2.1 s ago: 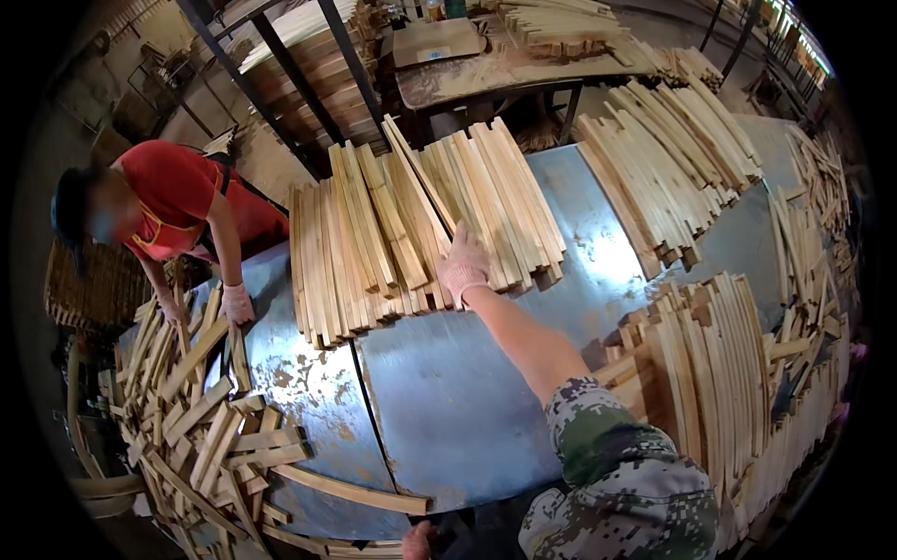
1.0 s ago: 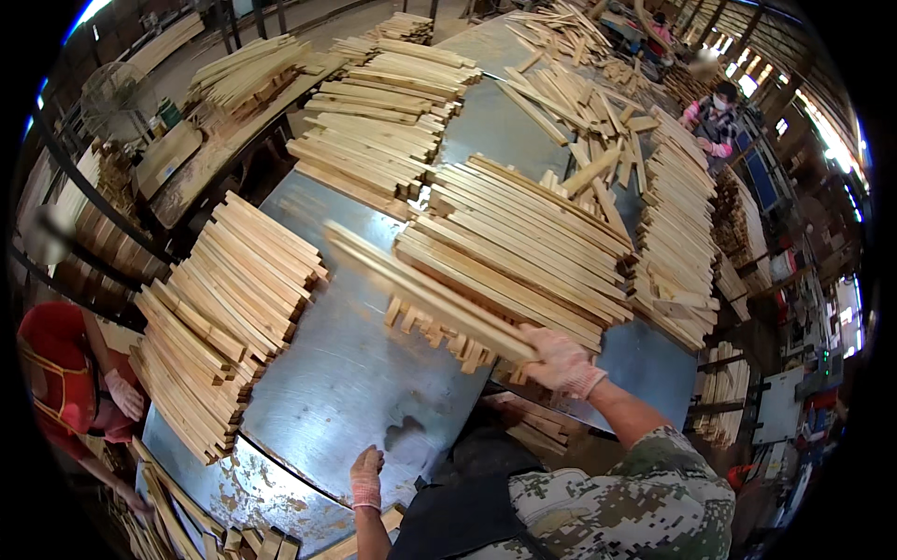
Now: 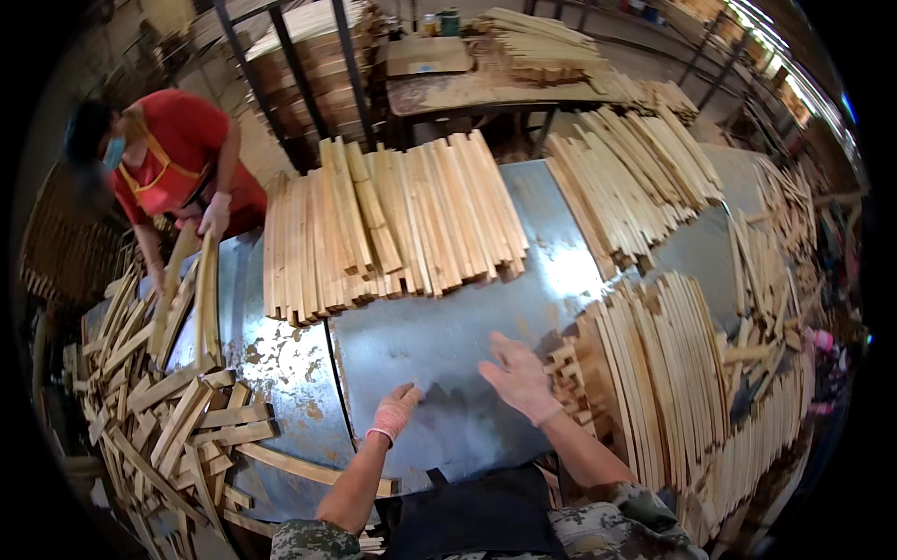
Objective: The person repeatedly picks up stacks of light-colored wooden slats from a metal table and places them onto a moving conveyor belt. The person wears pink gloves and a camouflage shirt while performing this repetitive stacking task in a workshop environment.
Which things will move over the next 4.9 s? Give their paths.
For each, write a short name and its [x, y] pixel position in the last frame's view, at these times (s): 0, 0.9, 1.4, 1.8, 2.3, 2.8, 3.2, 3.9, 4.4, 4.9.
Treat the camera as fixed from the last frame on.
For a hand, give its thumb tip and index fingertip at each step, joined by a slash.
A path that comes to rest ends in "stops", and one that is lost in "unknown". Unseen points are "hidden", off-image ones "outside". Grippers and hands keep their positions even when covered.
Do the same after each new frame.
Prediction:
small bunch of wooden slats: [356, 204] [349, 195] [350, 230] [358, 392] outside [312, 542] [316, 544] hidden hidden hidden
left hand: [419, 391]/[411, 384] [360, 247]/[327, 242] [373, 268]/[332, 246] [389, 464]/[345, 434] outside [341, 540]/[327, 551] [352, 525]/[336, 537] [411, 430]/[406, 422] [390, 296]/[368, 303] [415, 281]/[389, 276]
right hand: [489, 366]/[496, 340] [371, 282]/[370, 252] [402, 333]/[403, 310] [441, 378]/[436, 360] [435, 360]/[435, 340] [453, 417]/[450, 398] [449, 443]/[450, 424] [481, 293]/[493, 274] [510, 233]/[527, 220] [521, 209]/[541, 201]

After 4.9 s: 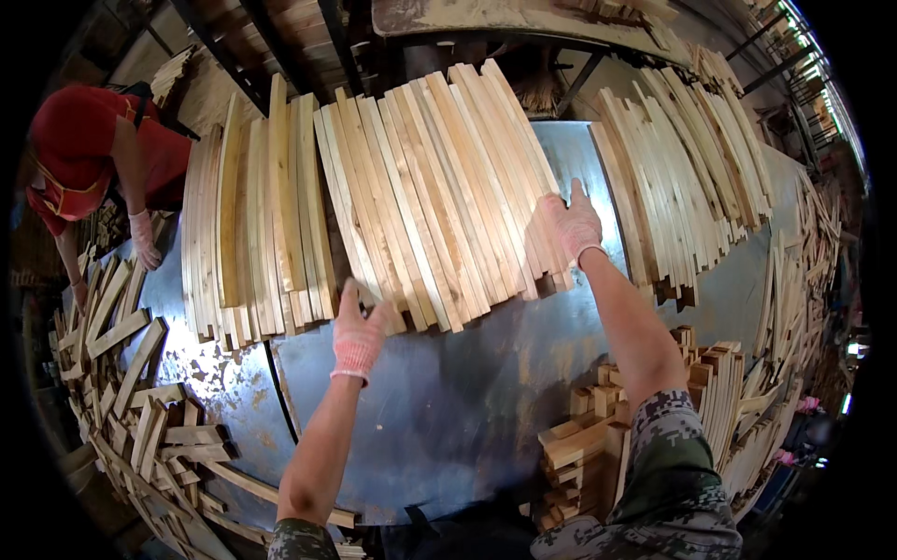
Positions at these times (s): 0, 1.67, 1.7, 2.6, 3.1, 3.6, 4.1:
wide batch of wooden slats: [442, 196] [381, 253] [365, 268] hidden outside outside outside
left hand: [385, 299]/[352, 283] [305, 432]/[273, 375] [298, 453]/[261, 393] outside outside outside outside
right hand: [551, 195]/[579, 184] [571, 280]/[560, 247] [572, 288]/[559, 251] unknown

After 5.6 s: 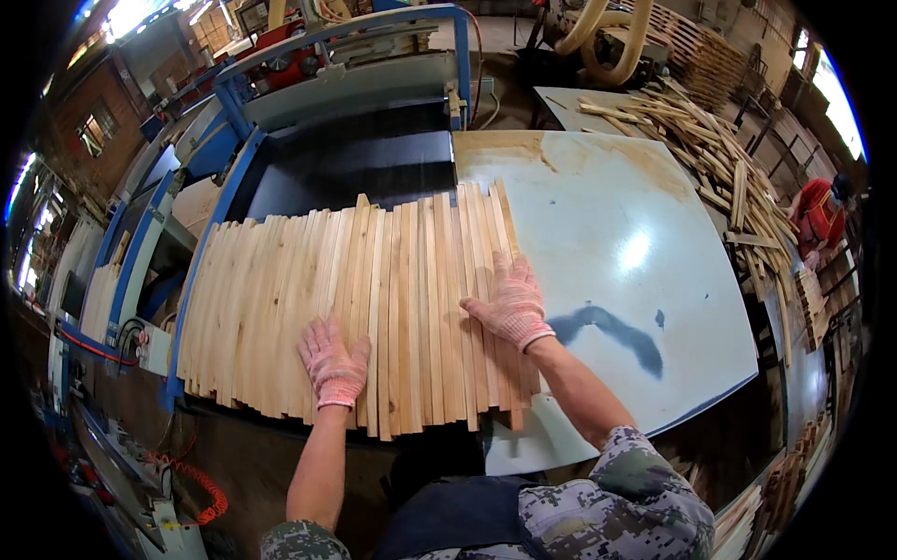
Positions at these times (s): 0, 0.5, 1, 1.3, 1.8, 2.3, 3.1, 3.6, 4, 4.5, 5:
wide batch of wooden slats: [421, 308] [411, 310] [390, 146] stops
narrow bundle of wooden slats: [502, 301] [546, 309] [554, 306] stops
left hand: [364, 341]/[327, 316] [359, 362]/[332, 327] [267, 353]/[241, 330] [179, 350]/[149, 342] [164, 354]/[148, 343] [325, 469]/[330, 465] [345, 466]/[346, 465] [362, 474]/[367, 469] [367, 477]/[369, 473] [366, 476]/[367, 475] [355, 470]/[357, 474]
right hand: [474, 301]/[505, 254] [525, 302]/[554, 258] [484, 303]/[506, 279] [503, 302]/[520, 283] [493, 306]/[508, 290] [482, 312]/[504, 293] [493, 310]/[510, 290] [502, 305]/[517, 284] [504, 303]/[519, 283] [509, 306]/[521, 287] [462, 370]/[481, 346]

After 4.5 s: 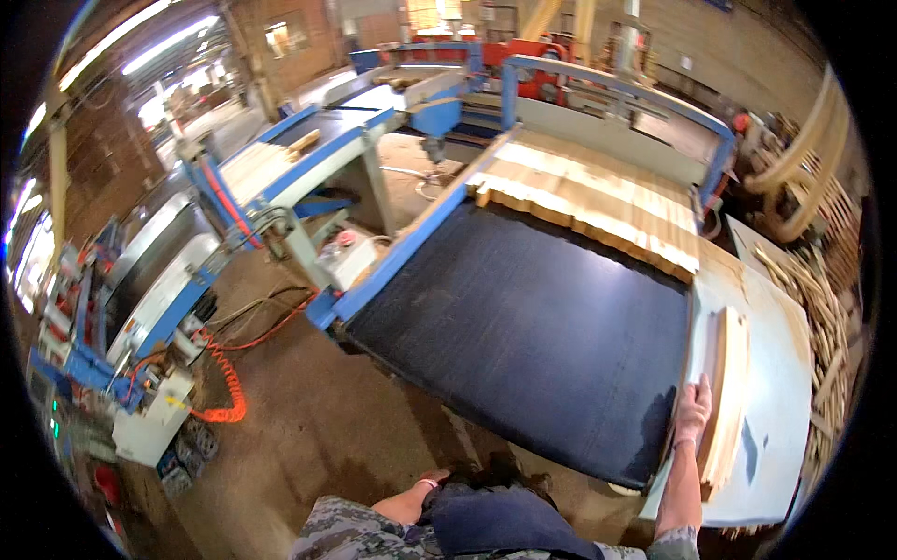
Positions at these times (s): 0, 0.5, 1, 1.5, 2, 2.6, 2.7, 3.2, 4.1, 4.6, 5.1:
left hand: [444, 483]/[443, 482] [441, 473]/[438, 477] [476, 441]/[472, 448] [510, 489]/[495, 491] [564, 516]/[548, 508] [651, 549]/[644, 547] [659, 555]/[654, 553] [638, 556]/[631, 548] outside unknown
right hand: [691, 386]/[702, 376] [654, 421]/[673, 407] [556, 541]/[563, 536] outside outside outside outside unknown

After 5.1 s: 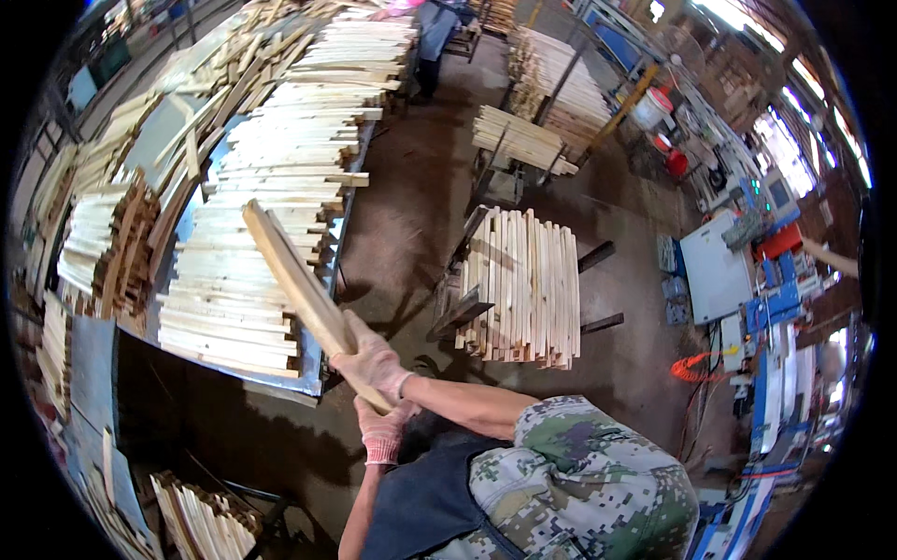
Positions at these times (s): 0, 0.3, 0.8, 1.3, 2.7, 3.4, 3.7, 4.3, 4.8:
small bunch of pale wooden slats: [311, 301] [470, 240] [491, 272] [477, 279] hidden hidden hidden hidden hidden
wide batch of pale wooden slats: [241, 294] [241, 294] [241, 294] [241, 294] [236, 288] [228, 294] [230, 303] [259, 325] [224, 392]
left hand: [401, 400]/[378, 393] [378, 398]/[376, 396] [375, 468]/[367, 464] [374, 474]/[372, 473] [232, 375]/[241, 387] [215, 386]/[230, 386] [226, 383]/[236, 386] [271, 404]/[279, 401] [260, 455]/[256, 453]
right hand: [337, 357]/[352, 310] [473, 299]/[498, 259] [485, 293]/[512, 277] [483, 319]/[492, 318] [327, 220]/[341, 199] [272, 228]/[270, 215] [274, 238]/[276, 226] [329, 273]/[329, 272] [286, 283]/[283, 286]

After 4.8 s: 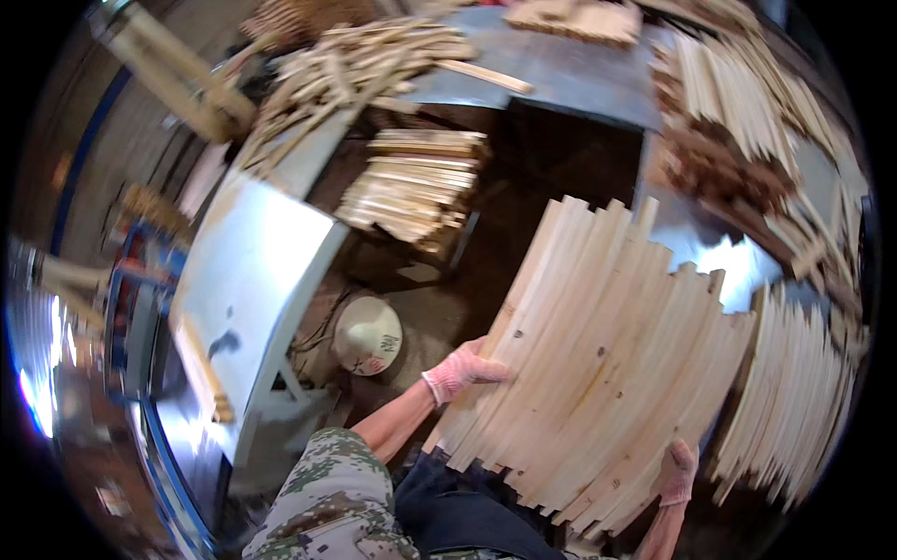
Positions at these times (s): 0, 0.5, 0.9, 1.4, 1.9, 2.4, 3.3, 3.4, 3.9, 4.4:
narrow bundle of wooden slats: [203, 368] [203, 368] [203, 368] [203, 368] [203, 370] [209, 397] [188, 495] [188, 497] [182, 486] hidden
wide batch of pale wooden slats: [596, 364] [386, 299] [281, 327] [270, 296] [278, 284] [225, 333] [194, 459] [194, 462] [206, 459] [179, 449]
left hand: [511, 374]/[514, 350] [309, 381]/[315, 356] [243, 383]/[255, 377] [223, 329]/[235, 346] [199, 352]/[182, 358] [199, 392]/[193, 402] [193, 489]/[191, 496] [193, 490]/[191, 497] [208, 496]/[204, 499] [161, 442]/[160, 437]
right hand: [676, 438]/[676, 423] [536, 303]/[532, 280] [323, 274]/[331, 263] [308, 225]/[312, 222] [288, 220]/[291, 211] [249, 271]/[256, 257] [192, 432]/[194, 416] [192, 435]/[194, 419] [192, 449]/[199, 432] [237, 485]/[242, 482]

